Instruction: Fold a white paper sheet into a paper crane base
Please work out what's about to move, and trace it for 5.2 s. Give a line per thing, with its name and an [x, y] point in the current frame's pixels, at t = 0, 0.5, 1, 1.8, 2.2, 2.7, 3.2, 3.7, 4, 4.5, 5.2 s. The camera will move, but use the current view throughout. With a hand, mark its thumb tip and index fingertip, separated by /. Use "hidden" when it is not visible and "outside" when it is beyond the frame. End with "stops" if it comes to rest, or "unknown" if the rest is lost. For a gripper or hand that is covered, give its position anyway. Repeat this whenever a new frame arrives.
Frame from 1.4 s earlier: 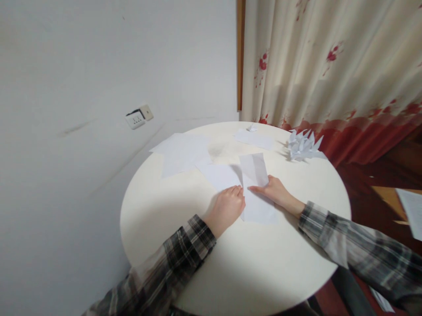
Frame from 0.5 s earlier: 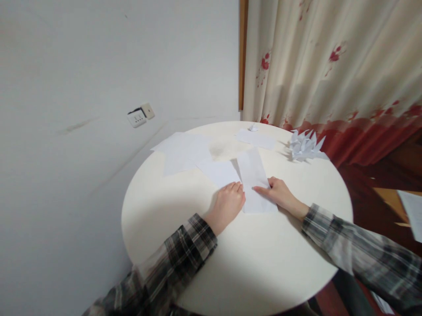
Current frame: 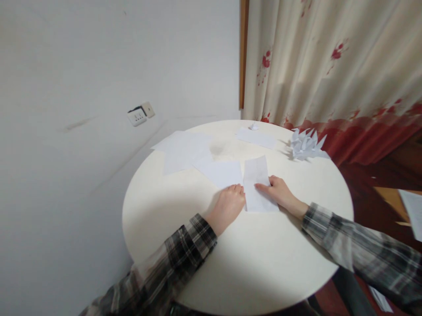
left hand: [242, 196]/[242, 195] [242, 193]/[242, 188] [244, 195]/[245, 188] [244, 196]/[243, 192] [243, 196]/[243, 189] [243, 196]/[243, 190] [243, 196]/[244, 190] [244, 197]/[244, 195] [244, 197]/[243, 195] [243, 196]/[244, 192] [245, 206]/[246, 194]

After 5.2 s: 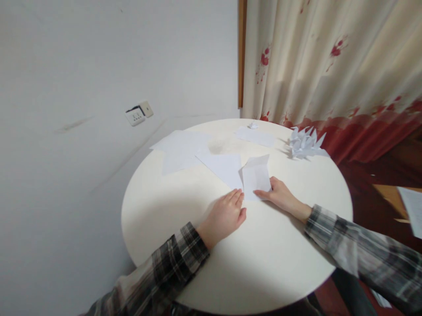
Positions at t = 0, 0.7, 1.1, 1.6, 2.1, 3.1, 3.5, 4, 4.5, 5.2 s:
white paper folded into a triangle: [226, 168] [226, 169] [232, 175] [236, 177] [244, 182] [240, 189] [252, 209] [265, 233] [284, 249] [289, 252]
rectangular white paper strip: [256, 177] [266, 174] [272, 171] [254, 143] [261, 135] stops
left hand: [244, 210]/[245, 196] [244, 209]/[246, 200] [239, 200]/[241, 187] [244, 208]/[247, 193] [243, 204]/[250, 200] [236, 198]/[231, 178] [242, 203]/[243, 173] [247, 186]/[242, 186] [249, 191]/[250, 193] [251, 194]/[250, 198]
right hand: [255, 191]/[259, 192] [263, 186]/[264, 183] [275, 179]/[280, 164] [264, 146]/[254, 131] [270, 134]/[269, 127] [243, 199]/[244, 184] [248, 195]/[244, 182] [251, 199]/[247, 198] [252, 195]/[250, 197] [252, 197]/[253, 202]

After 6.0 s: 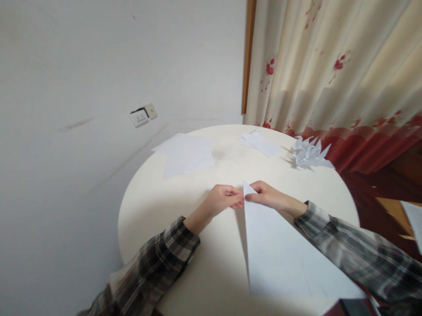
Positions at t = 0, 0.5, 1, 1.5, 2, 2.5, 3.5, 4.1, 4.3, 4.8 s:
white paper folded into a triangle: [281, 257] [281, 257] [278, 258] [272, 258] [277, 251] [274, 250] [272, 234] [271, 236] [270, 236] [271, 231]
left hand: [245, 198]/[244, 201] [244, 198]/[244, 202] [242, 200]/[242, 202] [240, 197]/[241, 199] [238, 188]/[243, 192] [245, 198]/[245, 202] [242, 199]/[244, 204] [240, 201]/[242, 206] [239, 200]/[242, 202] [233, 191]/[234, 194]
right hand: [245, 199]/[245, 205] [245, 199]/[243, 205] [242, 200]/[245, 207] [239, 197]/[245, 203] [250, 190]/[254, 194] [251, 189]/[255, 193] [246, 198]/[248, 198] [246, 202]/[247, 201] [244, 199]/[247, 199] [247, 197]/[250, 196]

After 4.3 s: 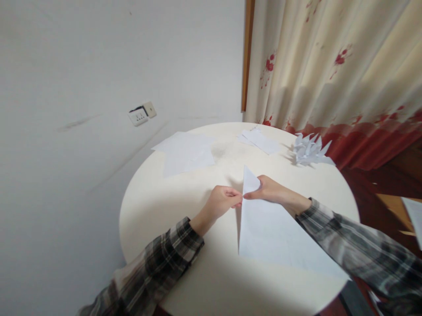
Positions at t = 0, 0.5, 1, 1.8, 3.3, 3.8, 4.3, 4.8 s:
white paper folded into a triangle: [272, 233] [274, 229] [274, 233] [272, 234] [273, 235] [268, 238] [266, 235] [227, 184]
left hand: [241, 199]/[244, 201] [235, 190]/[236, 193] [245, 197]/[246, 201] [242, 199]/[244, 202] [243, 202]/[244, 208] [242, 202]/[243, 206] [239, 193]/[239, 196] unknown
right hand: [246, 198]/[249, 197] [249, 195]/[252, 195] [249, 198]/[251, 198] [247, 198]/[250, 198] [248, 197]/[251, 197] [248, 199]/[249, 197] [249, 192]/[249, 190] [262, 165]/[258, 157]

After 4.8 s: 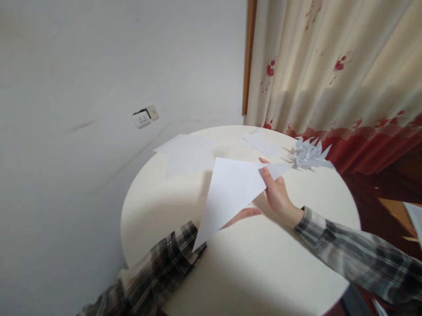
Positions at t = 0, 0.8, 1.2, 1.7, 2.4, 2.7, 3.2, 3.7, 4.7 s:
white paper folded into a triangle: [229, 187] [224, 171] [231, 185] stops
right hand: [264, 169]/[260, 161] [242, 192]/[247, 196] [249, 188]/[250, 191] [249, 191]/[248, 193] stops

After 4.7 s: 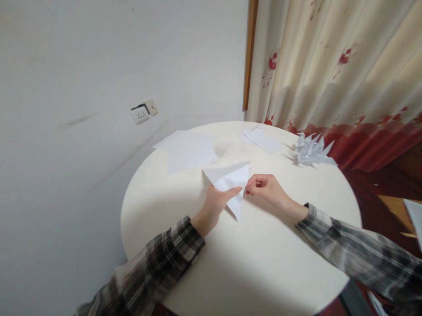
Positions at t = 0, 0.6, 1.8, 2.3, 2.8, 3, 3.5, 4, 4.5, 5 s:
white paper folded into a triangle: [230, 181] [232, 180] [229, 179] [230, 182] [229, 179] [230, 176] [231, 176] [229, 170] [233, 168] [240, 181]
right hand: [248, 190]/[248, 191] [247, 189]/[247, 190] [247, 185]/[246, 187] [248, 190]/[248, 190] [254, 173]/[254, 176] [261, 166]/[262, 173] [263, 167]/[266, 157] [242, 191]/[248, 203] [250, 180]/[257, 185] [260, 173]/[265, 180]

